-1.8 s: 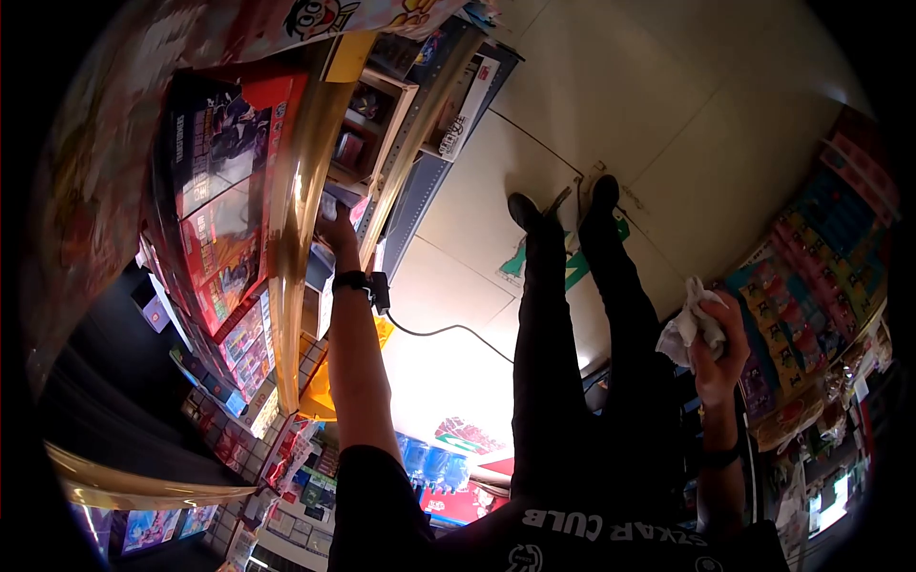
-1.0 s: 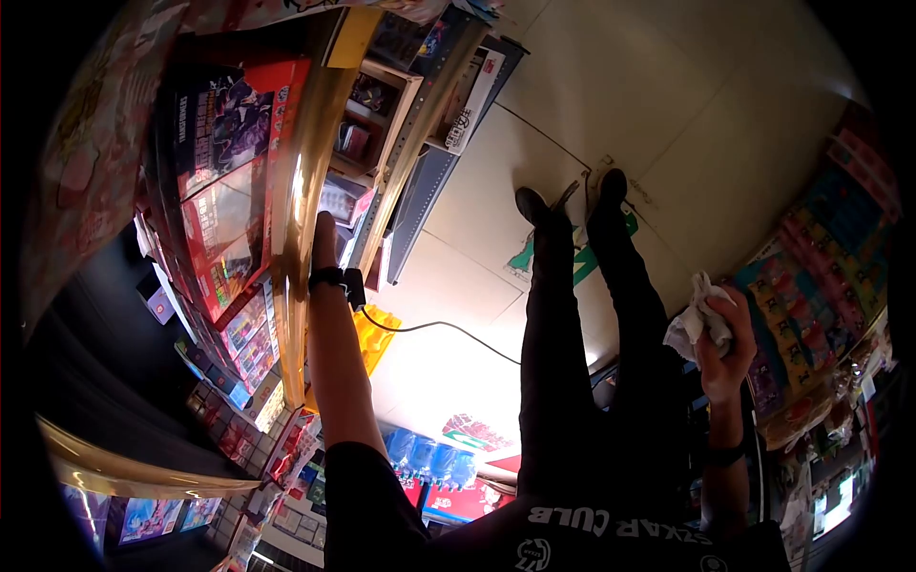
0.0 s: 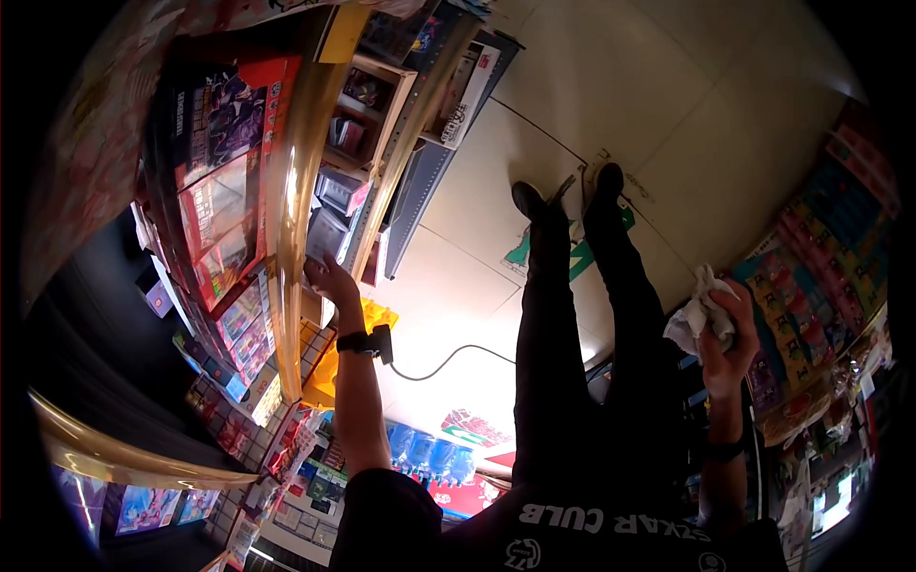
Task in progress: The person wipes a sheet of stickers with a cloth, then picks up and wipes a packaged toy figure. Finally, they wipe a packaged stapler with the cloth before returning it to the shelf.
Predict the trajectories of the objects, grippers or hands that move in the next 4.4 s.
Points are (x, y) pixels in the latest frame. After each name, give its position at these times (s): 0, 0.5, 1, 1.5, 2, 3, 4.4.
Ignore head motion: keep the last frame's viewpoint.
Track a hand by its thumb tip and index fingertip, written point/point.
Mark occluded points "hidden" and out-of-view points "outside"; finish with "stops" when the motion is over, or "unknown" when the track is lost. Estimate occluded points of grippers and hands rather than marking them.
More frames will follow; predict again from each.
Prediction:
crumpled white cloth: (701, 313) (711, 388) outside outside outside hidden outside
small square white-framed clear case: (325, 235) (398, 291) outside outside outside outside outside
left hand: (327, 252)/(317, 254) (384, 310)/(378, 294) outside outside outside unknown
right hand: (711, 325)/(720, 298) (702, 397)/(715, 378) outside outside outside unknown

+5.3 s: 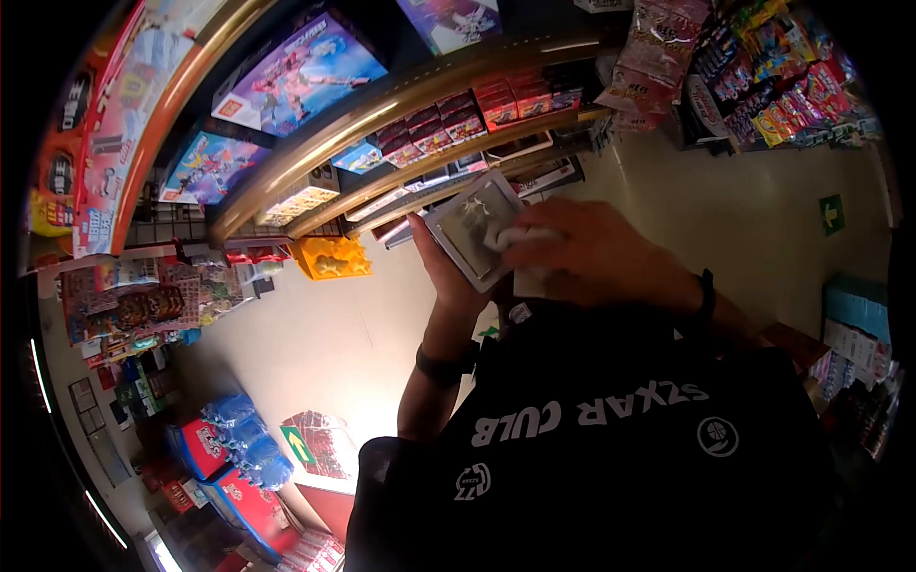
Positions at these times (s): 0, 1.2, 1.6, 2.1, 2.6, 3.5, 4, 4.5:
crumpled white cloth: (522, 240) (607, 209) (423, 298) (358, 336) (394, 294) (547, 206) (594, 283) (589, 339)
small square white-framed clear case: (479, 229) (534, 242) (403, 312) (377, 286) (390, 267) (440, 286) (406, 272) (429, 267)
left hand: (405, 215)/(485, 183) (520, 243)/(521, 224) (403, 317)/(407, 296) (342, 290)/(375, 276) (379, 282)/(407, 278) (419, 285)/(424, 292) (394, 267)/(395, 269) (416, 260)/(416, 257)
right hand: (538, 274)/(514, 253) (617, 228)/(591, 201) (446, 310)/(408, 300) (380, 345)/(353, 343) (405, 312)/(381, 299) (549, 201)/(537, 196) (593, 266)/(587, 260) (597, 328)/(595, 319)

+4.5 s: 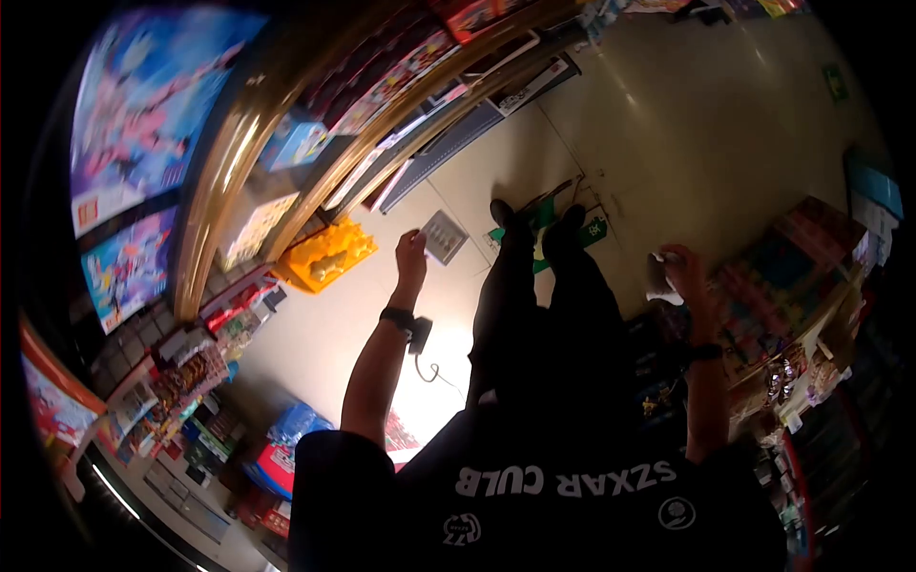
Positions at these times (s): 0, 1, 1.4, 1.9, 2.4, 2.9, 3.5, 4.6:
crumpled white cloth: (661, 277) (636, 270) (632, 264) (626, 265) (627, 270) (622, 267) (622, 265) (636, 264)
small square white-framed clear case: (442, 237) (434, 150) (404, 119) hidden hidden hidden hidden hidden
left hand: (423, 235)/(422, 231) (422, 157)/(422, 151) (402, 133)/(404, 131) (391, 130)/(392, 135) (392, 118)/(394, 128) (376, 127)/(371, 137) (399, 107)/(395, 113) (480, 28)/(479, 18)
right hand: (668, 262)/(663, 251) (646, 262)/(645, 252) (641, 257)/(640, 248) (636, 258)/(633, 249) (637, 263)/(634, 254) (631, 259)/(630, 249) (631, 260)/(630, 251) (644, 263)/(645, 253)

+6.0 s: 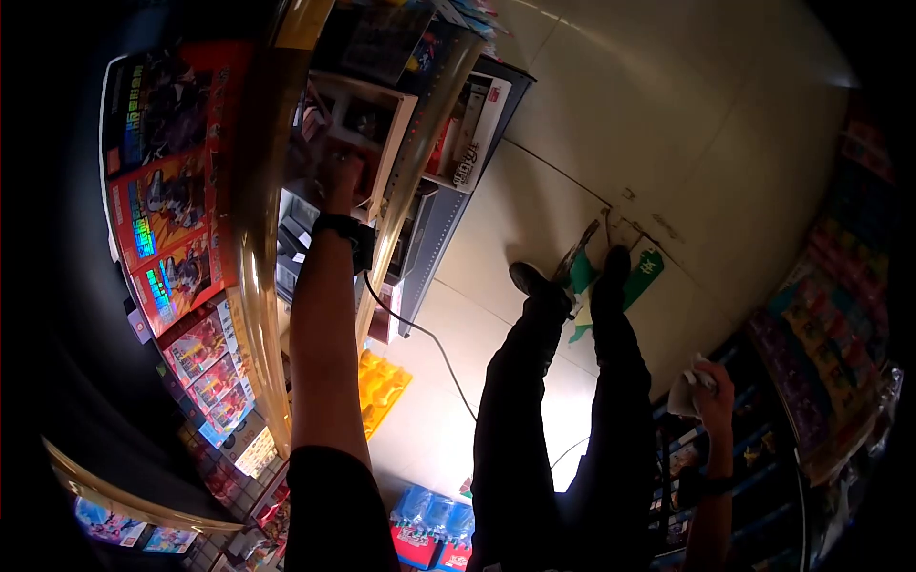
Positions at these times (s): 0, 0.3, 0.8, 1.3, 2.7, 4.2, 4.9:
crumpled white cloth: (686, 390) (688, 407) (617, 569) hidden hidden outside hidden
stapler in red blister pack: (343, 164) (336, 167) (462, 440) hidden hidden outside hidden
left hand: (352, 150)/(342, 150) (329, 147)/(311, 147) (477, 442)/(413, 424) unknown
right hand: (702, 380)/(702, 369) (704, 392)/(704, 382) (647, 559)/(653, 547) unknown

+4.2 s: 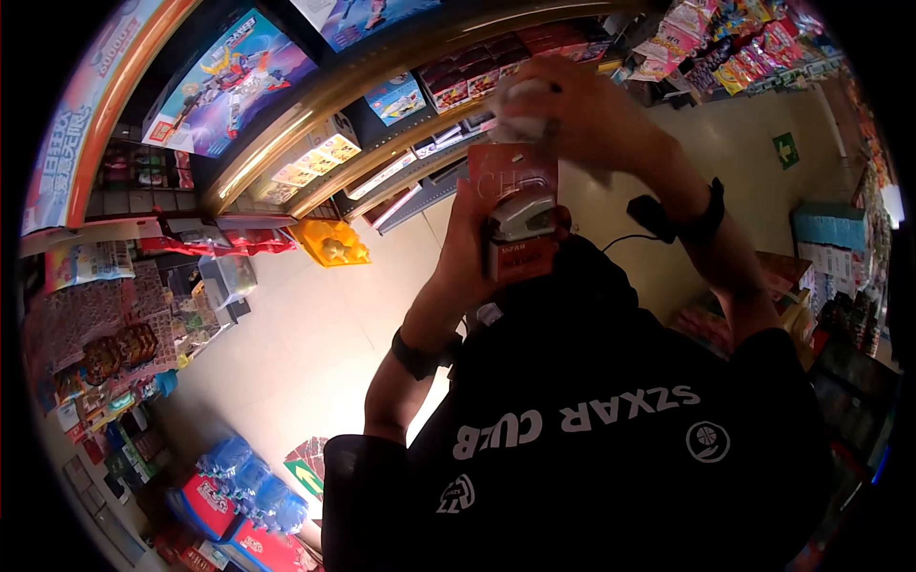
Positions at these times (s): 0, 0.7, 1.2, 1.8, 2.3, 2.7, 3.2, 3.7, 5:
crumpled white cloth: (524, 112) (656, 83) (694, 103) (594, 158) (481, 262) (502, 268) (673, 172) (757, 129) (762, 80)
stapler in red blister pack: (517, 212) (620, 147) (650, 148) (532, 186) (430, 247) (453, 230) (623, 138) (710, 110) (654, 71)
left hand: (458, 171)/(548, 184) (573, 122)/(620, 117) (625, 126)/(634, 114) (488, 178)/(528, 154) (374, 241)/(440, 203) (407, 236)/(464, 194) (613, 143)/(614, 122) (714, 99)/(691, 84) (622, 38)/(656, 49)
right hand: (536, 133)/(503, 116) (657, 102)/(651, 81) (693, 123)/(688, 97) (599, 184)/(582, 153) (496, 288)/(463, 274) (522, 297)/(496, 284) (668, 196)/(672, 175) (757, 152)/(761, 132) (755, 100)/(759, 71)

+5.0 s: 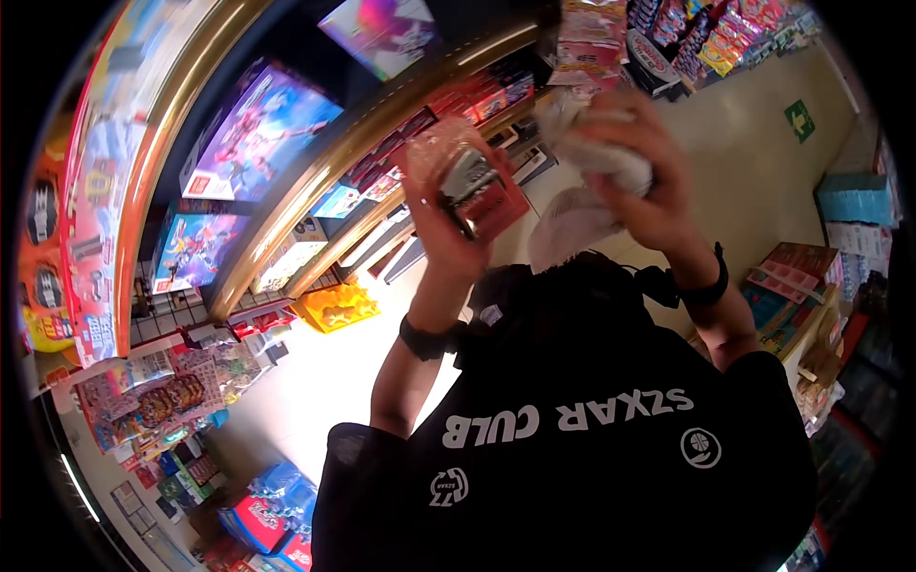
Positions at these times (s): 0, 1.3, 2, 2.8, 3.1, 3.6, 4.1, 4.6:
crumpled white cloth: (594, 146) (407, 255) (559, 243) (434, 275) (370, 336) (359, 392) (393, 369) (489, 238)
stapler in red blister pack: (467, 180) (357, 258) (471, 232) (427, 304) (367, 334) (355, 339) (379, 336) (462, 278)
left hand: (411, 166)/(471, 143) (338, 262)/(363, 222) (418, 256)/(447, 198) (389, 318)/(403, 260) (344, 343)/(350, 293) (337, 358)/(356, 322) (361, 364)/(374, 313) (446, 320)/(414, 227)
right hand: (591, 182)/(571, 141) (429, 275)/(387, 254) (581, 264)/(542, 252) (461, 280)/(409, 275) (390, 343)/(352, 341) (375, 390)/(342, 398) (411, 376)/(379, 382) (507, 274)/(473, 267)

